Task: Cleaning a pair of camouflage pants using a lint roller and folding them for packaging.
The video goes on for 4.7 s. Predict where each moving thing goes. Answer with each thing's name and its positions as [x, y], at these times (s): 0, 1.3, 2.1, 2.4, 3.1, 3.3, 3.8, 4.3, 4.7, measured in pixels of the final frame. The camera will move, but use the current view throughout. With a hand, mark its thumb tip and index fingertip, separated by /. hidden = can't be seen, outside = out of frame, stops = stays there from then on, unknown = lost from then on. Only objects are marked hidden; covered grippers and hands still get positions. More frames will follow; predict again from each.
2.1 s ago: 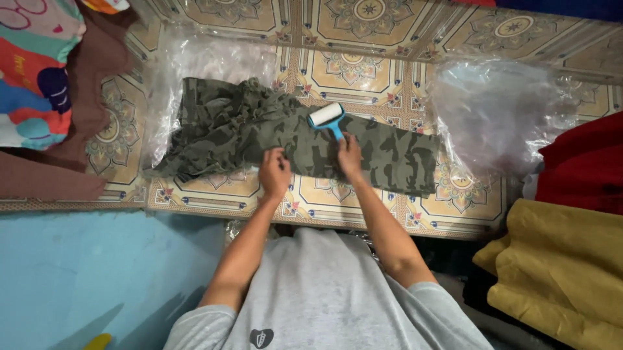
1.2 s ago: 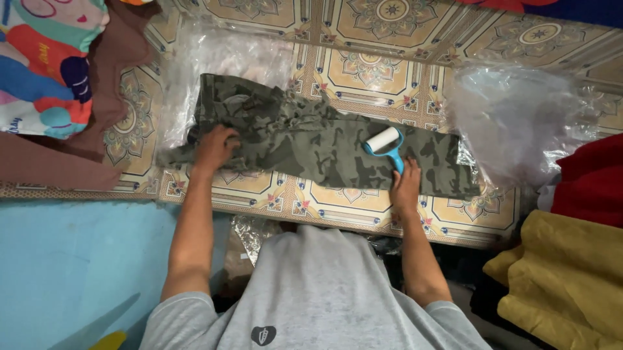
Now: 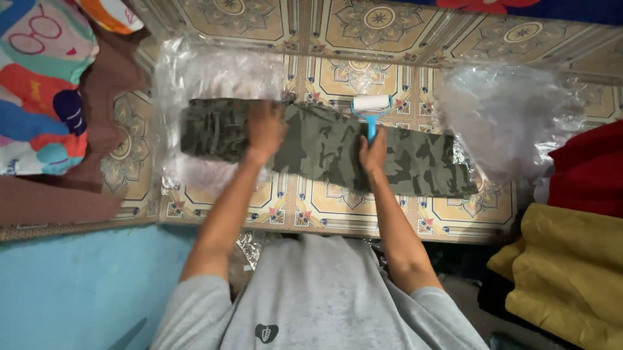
blue lint roller: [371, 110] [379, 98] [373, 127] [359, 159] [347, 161] [315, 146] [332, 153] [348, 150] [378, 153]
left hand: [283, 123]/[281, 108] [330, 125]/[327, 111] [335, 166]/[335, 144] [320, 170]/[318, 152] [292, 163]/[293, 149] [284, 154]/[289, 147] [274, 154]/[272, 144] [296, 159]/[290, 148] [311, 169]/[306, 154]
right hand: [362, 138]/[374, 130] [378, 126]/[387, 116] [373, 144]/[381, 133] [376, 166]/[378, 157] [371, 170]/[368, 163] [328, 148]/[331, 149] [348, 149]/[356, 154] [358, 162]/[365, 164] [382, 155]/[391, 157]

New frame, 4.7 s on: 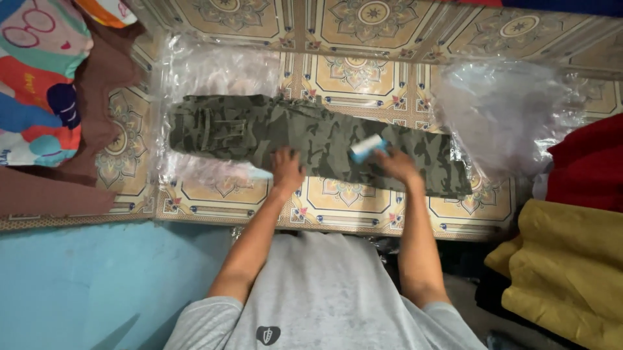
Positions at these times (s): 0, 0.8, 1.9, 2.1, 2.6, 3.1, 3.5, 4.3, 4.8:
camouflage pants: [313, 140] [310, 136] [315, 152] [319, 157] [320, 160] [324, 159] stops
blue lint roller: [370, 150] [348, 141] [343, 117] [342, 121] [284, 136] [269, 120] [293, 148] [259, 118] [256, 122]
left hand: [305, 167]/[299, 153] [306, 167]/[311, 160] [268, 167]/[269, 169] [285, 168]/[280, 150] [280, 171]/[268, 155] [269, 172]/[268, 163] [243, 169]/[246, 163] [247, 170]/[241, 157] [246, 169]/[245, 156]
right hand: [374, 152]/[383, 153] [356, 150]/[360, 147] [353, 141]/[358, 128] [355, 144]/[357, 130] [298, 148]/[295, 135] [286, 138]/[281, 115] [315, 162]/[306, 145] [274, 143]/[265, 120] [279, 135]/[260, 117]

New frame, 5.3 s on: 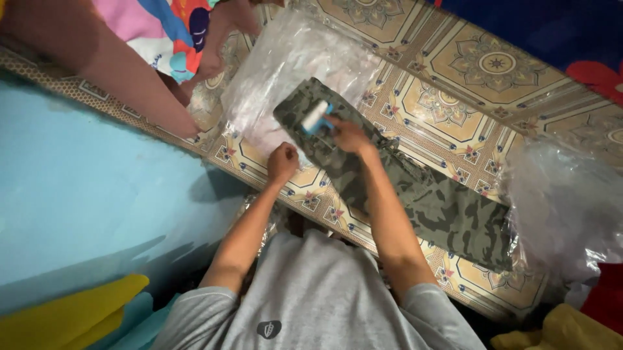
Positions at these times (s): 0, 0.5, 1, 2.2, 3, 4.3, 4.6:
camouflage pants: [385, 182] [384, 181] [382, 183] [389, 164] [407, 178] [420, 194] [421, 193]
blue lint roller: [318, 119] [296, 106] [384, 167] [370, 156] [436, 167] [423, 187] [410, 181]
left hand: [295, 154]/[295, 153] [303, 146]/[293, 142] [312, 124]/[285, 121] [352, 114]/[337, 99] [386, 175]/[383, 163] [348, 152]/[342, 131] [354, 148]/[352, 129]
right hand: [331, 130]/[321, 117] [314, 122]/[305, 103] [403, 188]/[398, 171] [378, 181]/[379, 171] [409, 187]/[426, 187] [419, 212]/[432, 205] [418, 202]/[423, 189]

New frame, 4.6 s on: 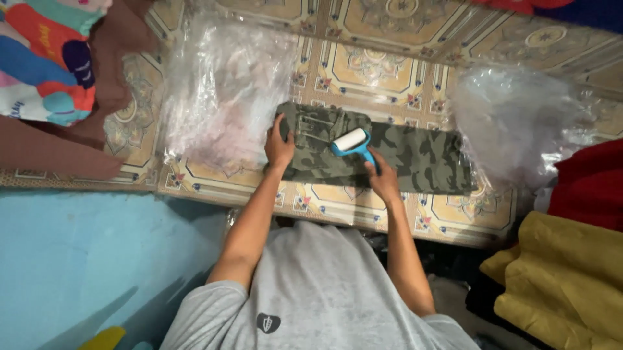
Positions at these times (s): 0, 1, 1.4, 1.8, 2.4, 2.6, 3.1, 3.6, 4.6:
blue lint roller: [353, 145] [369, 132] [304, 141] [359, 152] [359, 155] [387, 140] [333, 122] [390, 149] [356, 131]
left hand: [294, 133]/[285, 115] [288, 137]/[287, 123] [283, 150]/[288, 134] [276, 141]/[281, 130] [308, 137]/[307, 127] [329, 163]/[329, 141] [323, 175]/[337, 155] [320, 158]/[330, 149] [293, 127]/[266, 114]
right hand: [367, 161]/[368, 147] [393, 141]/[384, 129] [326, 149]/[315, 138] [386, 159]/[376, 149] [384, 167]/[374, 156] [408, 157]/[405, 143] [351, 137]/[349, 122] [392, 167]/[405, 164] [355, 151]/[365, 152]

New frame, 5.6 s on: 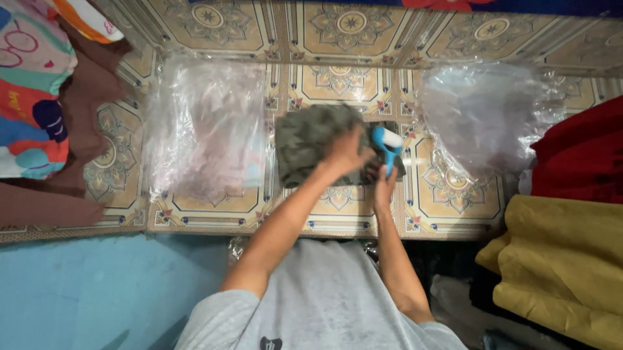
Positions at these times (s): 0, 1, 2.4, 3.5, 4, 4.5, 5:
camouflage pants: [336, 146] [339, 153] [342, 150] [320, 153] [314, 153] [311, 151] [301, 148]
blue lint roller: [388, 144] [299, 132] [375, 162] [416, 174] stops
left hand: [370, 152]/[362, 134] [338, 199]/[350, 186] [283, 165]/[283, 155] [273, 151]/[261, 140] [348, 165]/[333, 139] [334, 157]/[337, 141] [323, 147]/[328, 129]
right hand: [386, 164]/[386, 161] [319, 145]/[319, 135] [394, 159]/[395, 160] [423, 190]/[425, 191] [357, 167]/[378, 163] [355, 172]/[362, 155] [325, 177]/[331, 160]

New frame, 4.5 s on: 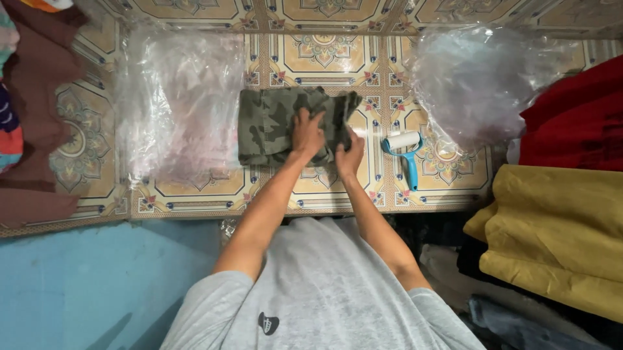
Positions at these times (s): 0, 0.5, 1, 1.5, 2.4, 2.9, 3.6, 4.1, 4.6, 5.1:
camouflage pants: [295, 126] [283, 123] [285, 128] [315, 120] [307, 133] [313, 133] [308, 128] [308, 130] [317, 128] [310, 129]
blue lint roller: [405, 149] [405, 149] [405, 149] [405, 149] [405, 149] [346, 128] [327, 94] [337, 96] [330, 127] [311, 116]
left hand: [319, 131]/[322, 114] [307, 121]/[310, 101] [316, 182]/[327, 141] [301, 115]/[293, 79] [307, 149]/[289, 129] [297, 142]/[279, 123] [324, 174]/[330, 156] [321, 177]/[332, 163] [294, 149]/[295, 139] [288, 149]/[288, 140]
right hand: [341, 146]/[348, 127] [310, 152]/[316, 135] [326, 141]/[335, 137] [320, 136]/[351, 118] [385, 153]/[402, 136] [346, 144]/[348, 133] [328, 119]/[328, 96] [339, 121]/[340, 97] [333, 156]/[333, 128] [320, 146]/[314, 117]

